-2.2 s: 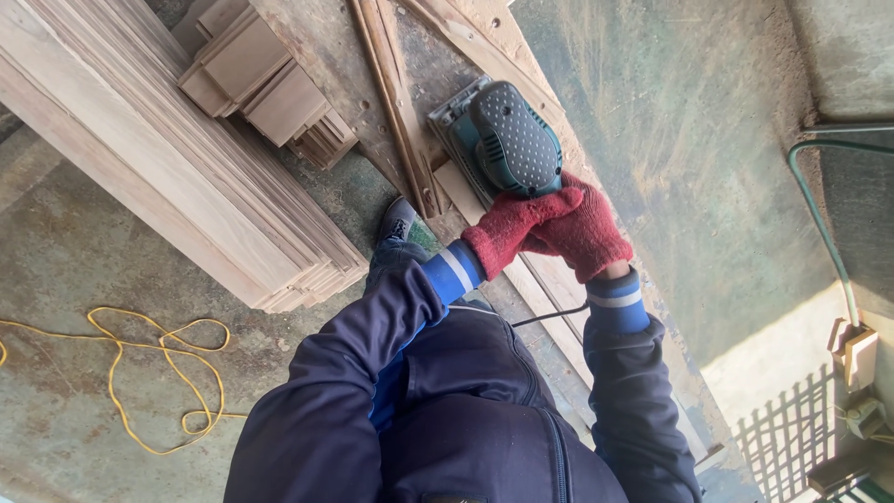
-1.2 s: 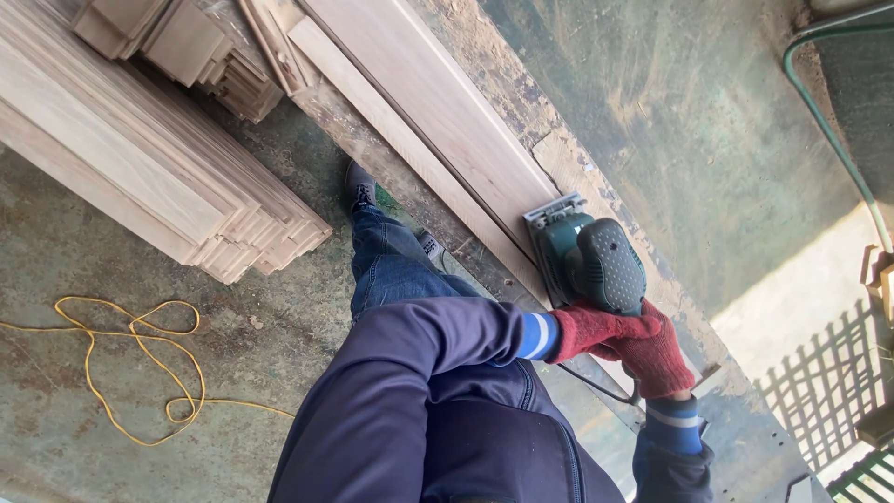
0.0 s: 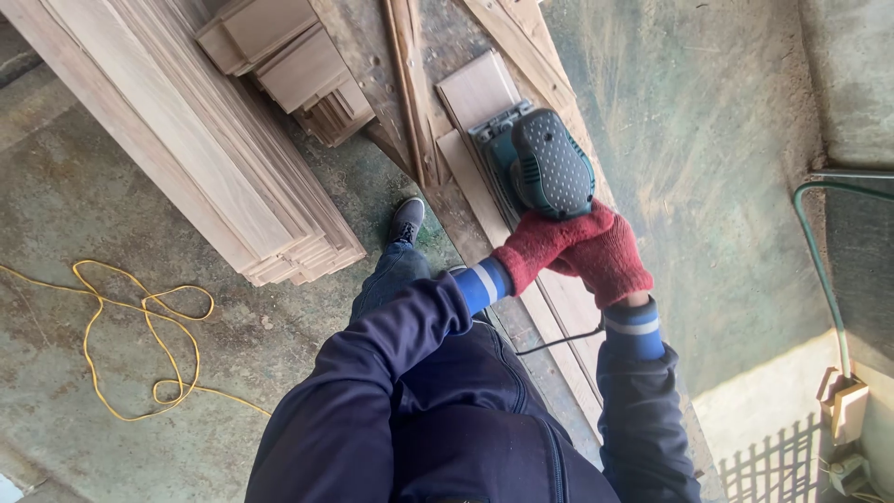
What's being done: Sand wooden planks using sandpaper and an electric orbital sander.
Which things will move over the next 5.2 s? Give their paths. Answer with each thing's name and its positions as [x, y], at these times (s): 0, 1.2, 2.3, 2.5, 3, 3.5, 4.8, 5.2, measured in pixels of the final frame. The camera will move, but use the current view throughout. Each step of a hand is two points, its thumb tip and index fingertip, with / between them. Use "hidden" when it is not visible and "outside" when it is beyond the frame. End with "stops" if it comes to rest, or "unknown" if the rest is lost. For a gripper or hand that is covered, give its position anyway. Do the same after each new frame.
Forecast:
teal electric orbital sander: [541, 166] [549, 176] [647, 369] [637, 333] [592, 208] [575, 129] [681, 383] [643, 321]
left hand: [612, 217]/[582, 218] [624, 231]/[595, 222] [703, 450]/[677, 428] [693, 403]/[665, 387] [670, 254]/[627, 251] [649, 193]/[625, 182] [735, 463]/[693, 440] [695, 390]/[655, 373]
right hand: [546, 231]/[567, 219] [559, 238]/[574, 228] [639, 427]/[652, 418] [636, 396]/[650, 384] [597, 265]/[611, 259] [586, 204]/[598, 209] [656, 440]/[671, 433] [640, 380]/[655, 376]

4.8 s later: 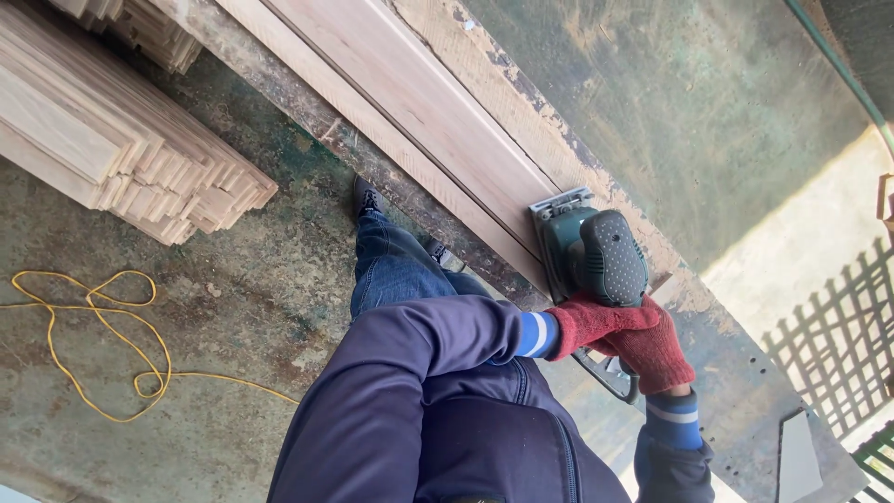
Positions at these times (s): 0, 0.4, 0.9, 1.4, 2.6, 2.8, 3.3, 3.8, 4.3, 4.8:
teal electric orbital sander: [595, 254] [527, 202] [400, 93] outside [529, 219] [577, 255] [565, 232] [533, 141] [551, 195] [582, 241]
left hand: [650, 317]/[627, 310] [591, 255]/[567, 254] [475, 123]/[465, 137] [288, 7]/[339, 20] [604, 259]/[576, 261] [640, 312]/[611, 312] [627, 281]/[601, 282] [606, 181]/[565, 185] [617, 237]/[588, 236] [651, 299]/[605, 295]
right hand: [581, 320]/[601, 309] [532, 263]/[551, 254] [430, 163]/[451, 155] [337, 82]/[368, 87] [548, 289]/[559, 259] [572, 315]/[593, 314] [572, 292]/[587, 279] [555, 209]/[555, 195] [550, 252]/[566, 248] [582, 321]/[602, 290]

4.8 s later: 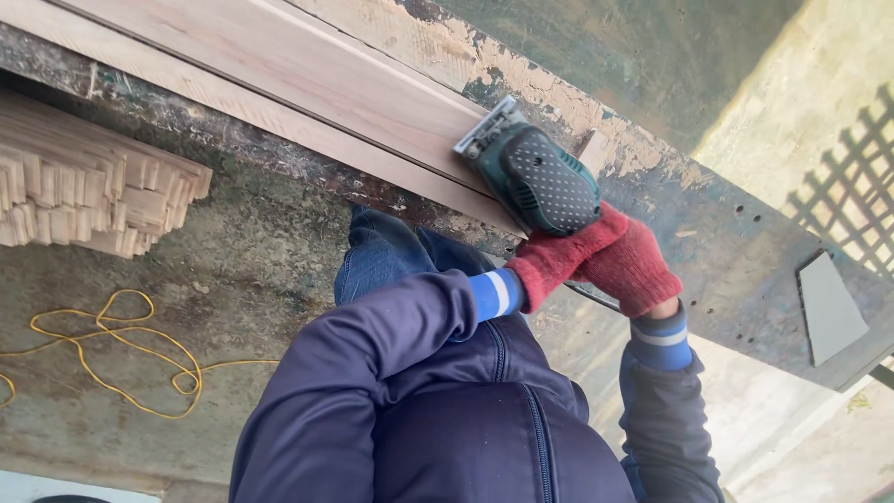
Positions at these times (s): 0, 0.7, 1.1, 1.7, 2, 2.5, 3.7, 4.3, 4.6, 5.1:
teal electric orbital sander: [535, 173] [498, 167] [403, 131] [520, 171] [554, 184] [508, 171] [227, 43] [454, 105] [537, 149] [612, 211]
left hand: [623, 222]/[586, 226] [579, 209]/[561, 213] [502, 138]/[475, 157] [601, 223]/[568, 225] [614, 249]/[604, 260] [585, 222]/[568, 221] [288, 65]/[330, 70] [488, 119]/[503, 130] [599, 185]/[579, 177] [686, 276]/[638, 265]
right hand: [559, 265]/[573, 223] [524, 223]/[549, 215] [488, 237]/[510, 197] [539, 246]/[557, 234] [555, 248]/[576, 244] [521, 237]/[551, 227] [368, 142]/[419, 126] [551, 176]/[581, 178] [603, 216]/[623, 216] [618, 279]/[628, 254]

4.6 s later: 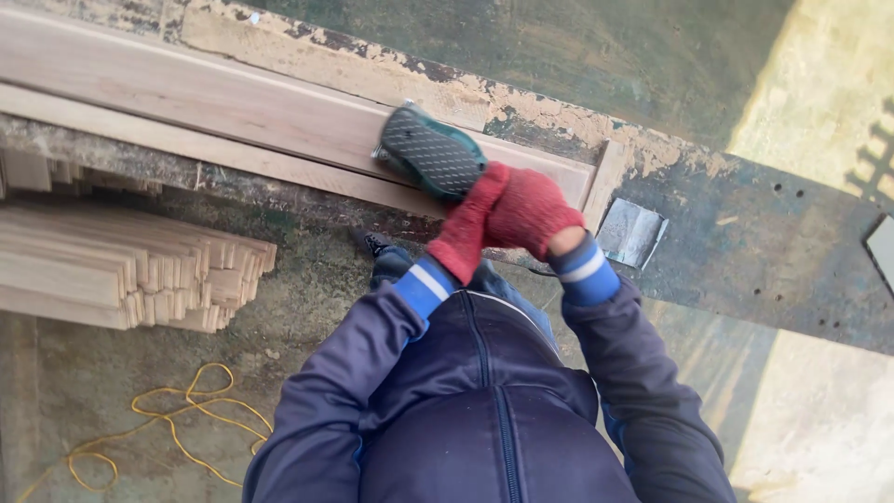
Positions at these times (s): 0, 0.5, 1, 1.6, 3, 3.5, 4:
teal electric orbital sander: [430, 152] [535, 196] [516, 203] [407, 189] [114, 172] outside [100, 170]
left hand: [494, 172]/[495, 171] [606, 241]/[581, 245] [586, 253]/[582, 258] [466, 223]/[475, 224] [137, 159]/[196, 164] outside/[71, 150] [121, 165]/[192, 168]
right hand: [500, 199]/[530, 195] [557, 261]/[565, 235] [535, 262]/[561, 258] [453, 239]/[465, 219] [175, 221]/[170, 186] [92, 180]/[120, 162] [154, 218]/[164, 186]

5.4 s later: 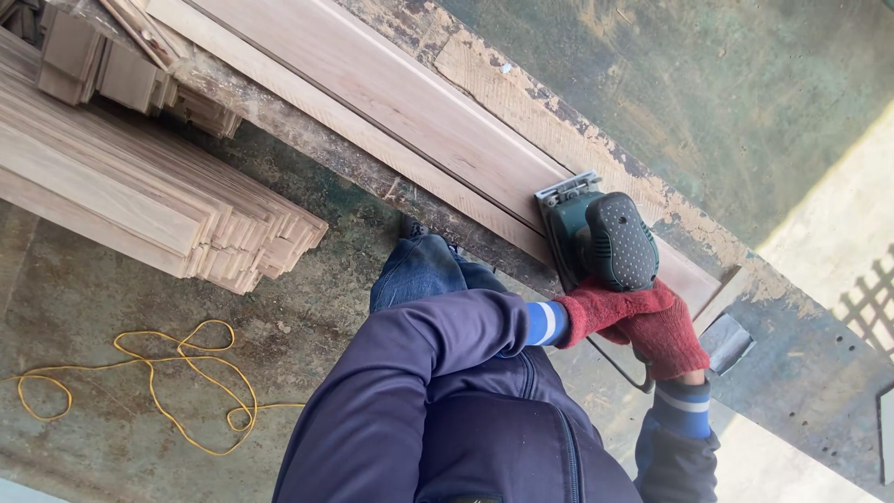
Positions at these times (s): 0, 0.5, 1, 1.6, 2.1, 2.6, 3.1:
teal electric orbital sander: [602, 238] [537, 163] [527, 144] [647, 257] [737, 299] [838, 390] [849, 397]
left hand: [669, 308]/[642, 298] [602, 208]/[590, 212] [563, 166]/[561, 181] [737, 310]/[686, 291] [834, 399]/[763, 368] [889, 476]/[830, 458] [723, 411]/[734, 401]
right hand: [617, 302]/[622, 299] [582, 225]/[589, 210] [585, 210]/[607, 205] [660, 324]/[679, 298] [702, 357]/[722, 346] [804, 444]/[814, 439] [818, 431]/[823, 430]

